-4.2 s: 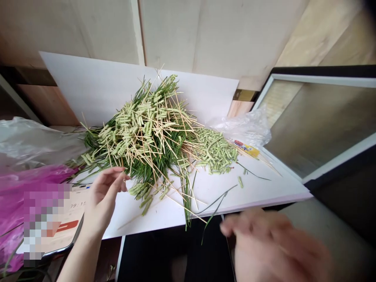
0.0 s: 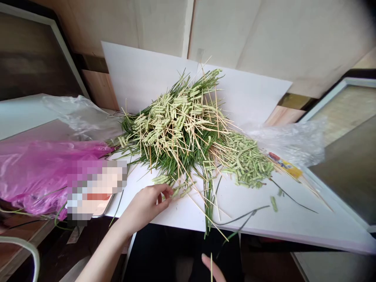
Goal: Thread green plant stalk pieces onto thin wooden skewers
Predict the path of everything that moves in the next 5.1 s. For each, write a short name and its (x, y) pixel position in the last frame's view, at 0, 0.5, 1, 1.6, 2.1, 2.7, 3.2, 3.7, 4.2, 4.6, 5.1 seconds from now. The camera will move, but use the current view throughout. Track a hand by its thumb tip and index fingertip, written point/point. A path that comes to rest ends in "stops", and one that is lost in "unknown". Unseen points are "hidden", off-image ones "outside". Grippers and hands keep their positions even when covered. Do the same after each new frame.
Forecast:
thin wooden skewer: hidden hidden hidden (191, 227) (193, 226) (196, 228) (203, 220) (198, 217) (205, 205) (204, 210) (192, 218)
green stalk piece: hidden hidden (180, 189) (184, 193) (185, 194) (186, 196) (204, 218) (191, 199) (205, 212) (205, 216) (195, 227)
left hand: (170, 197)/(173, 198) (170, 197)/(171, 197) (177, 194)/(178, 195) (179, 195)/(180, 196) (181, 198)/(183, 199) (183, 199)/(184, 204) (200, 222)/(203, 232) (189, 202)/(191, 204) (183, 197)/(184, 198) (169, 192)/(169, 192) (172, 183)/(172, 185)

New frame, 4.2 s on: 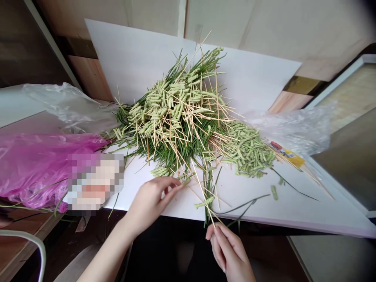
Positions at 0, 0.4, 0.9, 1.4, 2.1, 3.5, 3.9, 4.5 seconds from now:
thin wooden skewer: (204, 196) (203, 200) (190, 209) (190, 210) (194, 208) (191, 209) stops
green stalk piece: (204, 203) (204, 207) (193, 217) (194, 218) (196, 217) (194, 218) stops
green stalk piece: hidden (168, 176) (168, 174) (168, 174) (183, 187) (192, 209) stops
left hand: (181, 189)/(182, 189) (167, 184)/(167, 184) (169, 175)/(169, 177) (169, 175)/(167, 181) (185, 191)/(181, 195) (163, 171)/(162, 175) (168, 175)/(165, 180) (168, 176)/(165, 180)
right hand: (216, 225)/(205, 242) (216, 226)/(208, 244) (210, 235)/(203, 255) (210, 236)/(204, 255) (212, 235)/(205, 254) (209, 235)/(203, 254) stops

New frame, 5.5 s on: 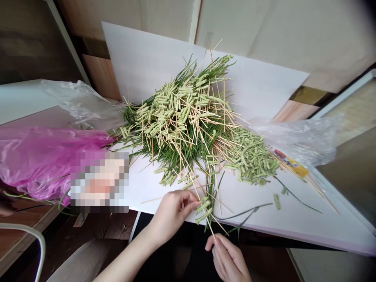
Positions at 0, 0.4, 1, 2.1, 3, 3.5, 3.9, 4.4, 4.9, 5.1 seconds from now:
thin wooden skewer: (202, 207) (198, 208) (190, 212) (193, 212) (199, 208) (197, 208) (196, 209) (193, 209) stops
green stalk piece: (204, 216) (199, 217) (193, 223) (195, 222) (200, 217) (199, 217) (198, 217) (196, 220) stops
green stalk piece: (203, 208) (198, 208) (191, 214) (194, 213) (199, 209) (197, 209) (197, 209) (194, 211) stops
green stalk piece: (201, 202) (194, 204) (187, 209) (189, 209) (196, 204) (194, 206) (194, 206) (191, 207) stops
green stalk piece: hidden (160, 171) (172, 175) (185, 187) (194, 200) (193, 201) (193, 202) (190, 203) stops
left hand: (202, 201)/(197, 210) (161, 173)/(162, 169) (174, 176)/(172, 181) (186, 191)/(180, 193) (169, 182)/(168, 179) (170, 185)/(170, 181) (168, 185)/(168, 182) (171, 180)/(170, 175) (173, 175)/(172, 181) (174, 176)/(172, 183)
right hand: (215, 236)/(207, 254) (212, 236)/(206, 255) (207, 241)/(200, 259) (209, 240)/(201, 258) (213, 238)/(205, 255) (211, 238)/(204, 254) (211, 240)/(203, 256) (209, 240)/(202, 258) stops

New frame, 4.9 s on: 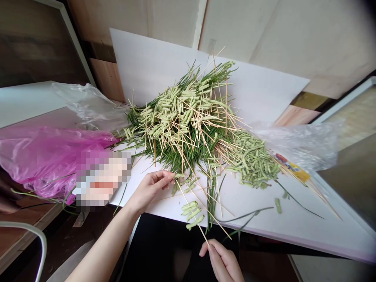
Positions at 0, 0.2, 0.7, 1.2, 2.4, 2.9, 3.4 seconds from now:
green stalk piece: (178, 176) (179, 178) (181, 179) (188, 179) hidden hidden hidden
left hand: (175, 176)/(175, 182) (177, 177)/(174, 184) (178, 176)/(175, 186) (183, 179)/(180, 190) (161, 167)/(165, 177) (152, 166)/(159, 178) (159, 175)/(165, 181)

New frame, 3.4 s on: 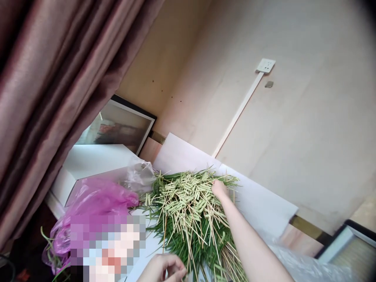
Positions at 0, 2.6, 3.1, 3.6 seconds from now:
left hand: (188, 268)/(184, 279) (183, 256)/(175, 269) unknown

